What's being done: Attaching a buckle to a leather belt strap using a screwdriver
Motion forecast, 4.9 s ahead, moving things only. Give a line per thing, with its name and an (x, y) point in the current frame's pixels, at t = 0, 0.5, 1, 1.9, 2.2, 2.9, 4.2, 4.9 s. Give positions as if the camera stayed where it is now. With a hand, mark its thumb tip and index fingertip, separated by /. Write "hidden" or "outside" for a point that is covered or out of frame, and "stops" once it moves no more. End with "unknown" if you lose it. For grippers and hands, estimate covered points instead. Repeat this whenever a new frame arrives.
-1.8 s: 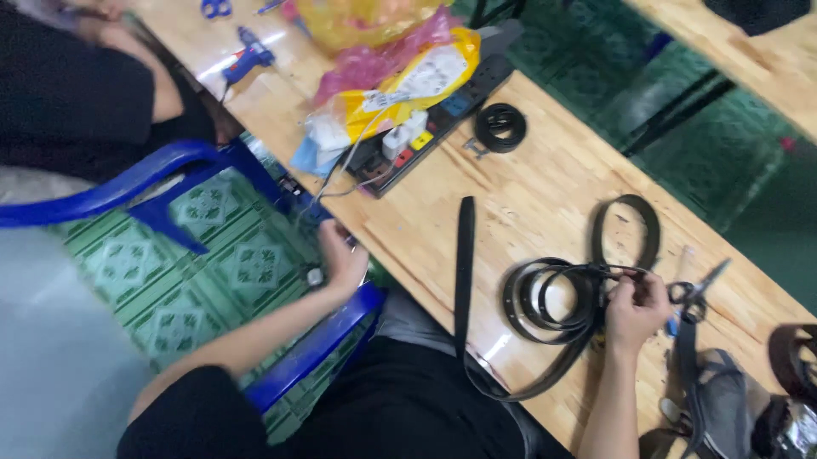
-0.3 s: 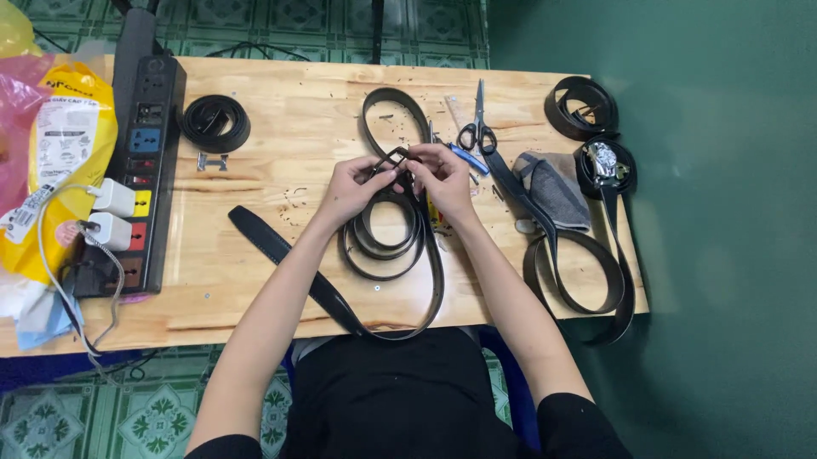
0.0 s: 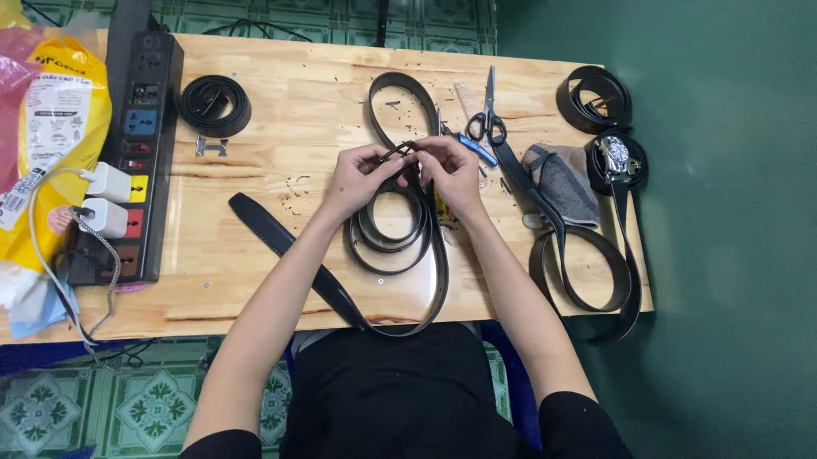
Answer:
black leather belt with holes and square pin buckle: (387, 224) (388, 224) (385, 204) (354, 154) (353, 140) (355, 137) (340, 164) (262, 138)
left hand: (408, 164)/(408, 161) (402, 162)/(408, 160) (382, 138)/(372, 126) (334, 96)/(327, 62) (342, 87)/(331, 71) (364, 109)/(329, 48) (331, 97)/(308, 44) (354, 77)/(330, 21)
right hand: (418, 154)/(416, 143) (420, 151)/(416, 149) (433, 140)/(429, 127) (424, 133)/(425, 118) (424, 138)/(423, 139) (435, 125)/(426, 123) (365, 223)/(377, 193) (310, 255)/(288, 231)

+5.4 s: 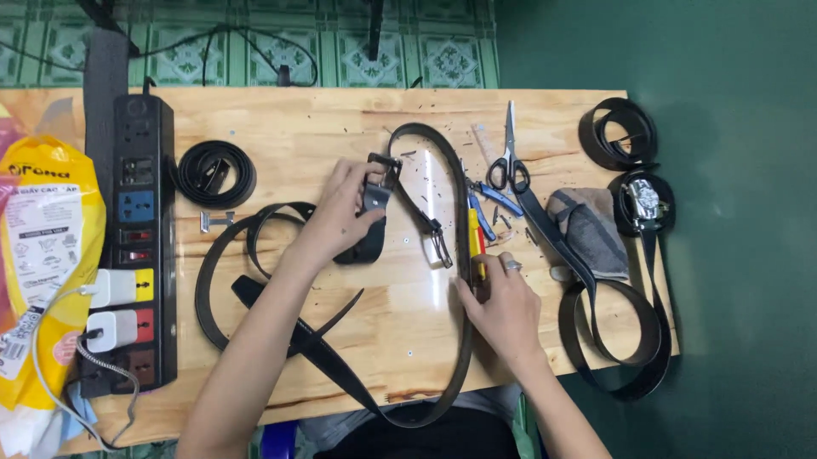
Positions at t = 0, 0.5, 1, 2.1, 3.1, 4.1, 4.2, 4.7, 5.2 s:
black leather belt with holes and square pin buckle: (278, 236) (270, 251) (268, 249) (260, 257) (266, 249) (259, 242) (262, 245) (273, 255) (273, 255)
black leather belt with ornate silver buckle: (656, 291) (656, 291) (656, 291) (656, 291) (656, 291) (640, 282) (641, 285) (569, 263) (557, 256)
left hand: (384, 215)/(383, 172) (384, 212)/(378, 172) (388, 199)/(379, 167) (351, 179)/(362, 168) (355, 176)/(367, 169) (358, 180)/(364, 171) (358, 180)/(364, 171) (453, 254)/(447, 185) (447, 240)/(444, 201)
right hand: (458, 284)/(478, 260) (472, 296)/(470, 243) (468, 272)/(472, 250) (471, 273)/(474, 253) outside (636, 228)/(665, 224) (641, 223)/(670, 222) (469, 239)/(488, 207) (446, 240)/(456, 213)

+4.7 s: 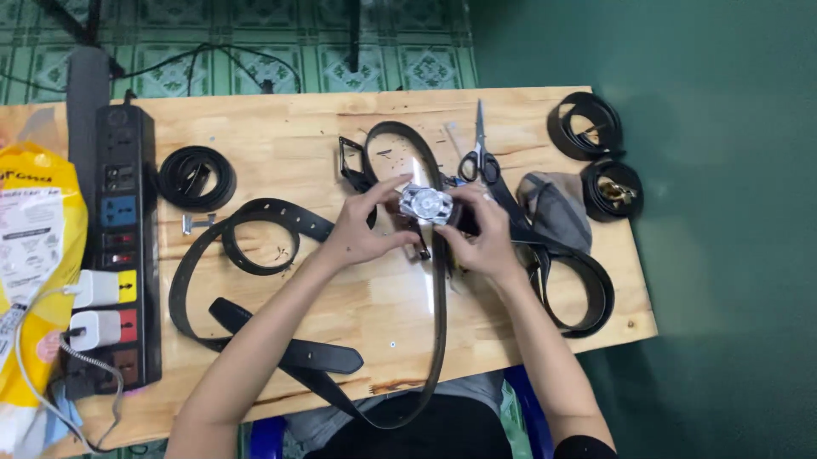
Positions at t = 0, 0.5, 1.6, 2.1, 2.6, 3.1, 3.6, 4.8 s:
left hand: (422, 236)/(411, 171) (416, 224)/(411, 188) stops
right hand: (437, 222)/(452, 189) (416, 225)/(422, 198) (415, 222)/(439, 218) (417, 222)/(417, 202) (418, 224)/(427, 213) (419, 225)/(429, 217) (418, 223)/(422, 200) (418, 224)/(421, 200)

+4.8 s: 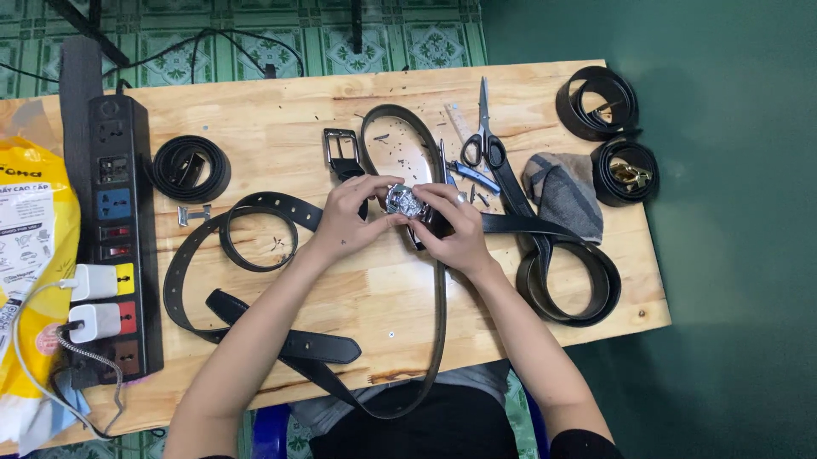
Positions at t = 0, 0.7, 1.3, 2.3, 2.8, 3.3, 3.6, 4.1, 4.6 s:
right hand: (410, 214)/(411, 189) (410, 216)/(432, 215) (411, 214)/(410, 192) (409, 214)/(405, 192) (410, 214)/(409, 192) (409, 213)/(411, 193) (408, 213)/(421, 209) (409, 214)/(408, 193) (410, 215)/(412, 194)

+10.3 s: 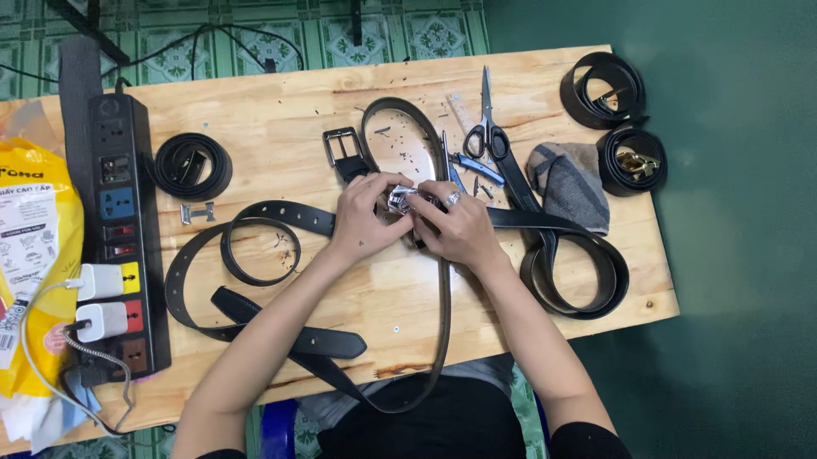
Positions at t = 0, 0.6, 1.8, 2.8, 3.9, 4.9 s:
right hand: (414, 212)/(404, 197) (413, 215)/(411, 196) (409, 213)/(409, 194) (413, 209)/(416, 192) (417, 209)/(450, 229) (417, 211)/(413, 194)

